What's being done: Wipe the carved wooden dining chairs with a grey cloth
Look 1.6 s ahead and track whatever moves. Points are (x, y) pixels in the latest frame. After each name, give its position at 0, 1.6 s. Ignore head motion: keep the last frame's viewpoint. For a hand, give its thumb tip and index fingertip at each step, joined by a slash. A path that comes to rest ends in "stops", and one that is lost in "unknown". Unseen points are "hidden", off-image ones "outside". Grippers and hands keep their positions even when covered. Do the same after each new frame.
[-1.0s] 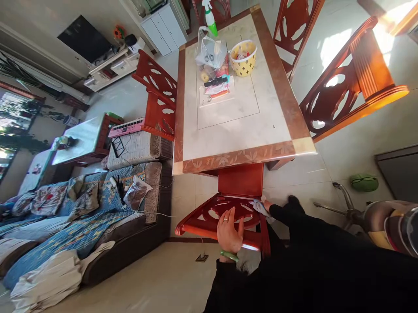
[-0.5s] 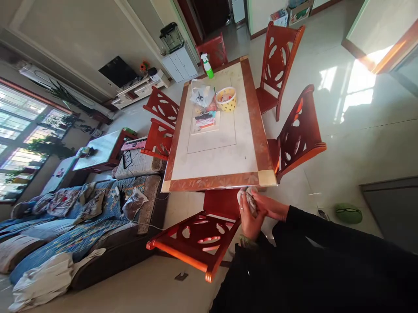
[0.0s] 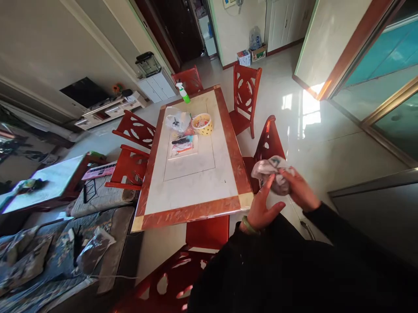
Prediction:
grey cloth with blue trim: (272, 173) (278, 151)
left hand: (286, 207)/(273, 177) (276, 165)/(261, 169)
right hand: (279, 169)/(276, 163) (284, 153)/(279, 157)

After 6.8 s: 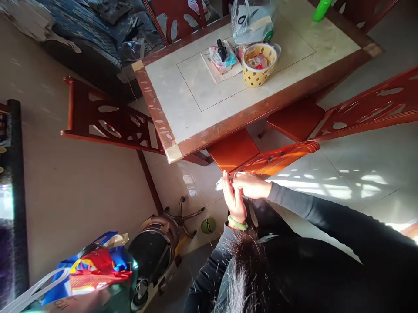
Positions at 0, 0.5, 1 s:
grey cloth with blue trim: (227, 183) (243, 164) (248, 173)
left hand: (234, 190)/(226, 175) (235, 167)/(231, 157) (248, 183)/(259, 176)
right hand: (229, 186)/(231, 185) (259, 155)/(236, 162) (258, 175)/(279, 171)

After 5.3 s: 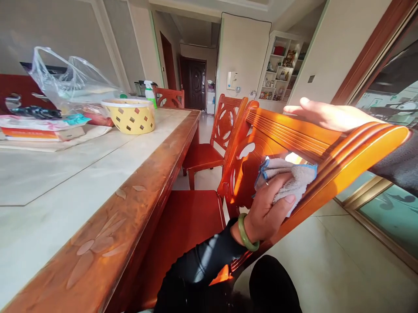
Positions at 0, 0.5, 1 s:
grey cloth with blue trim: (287, 178) (288, 188) (288, 197)

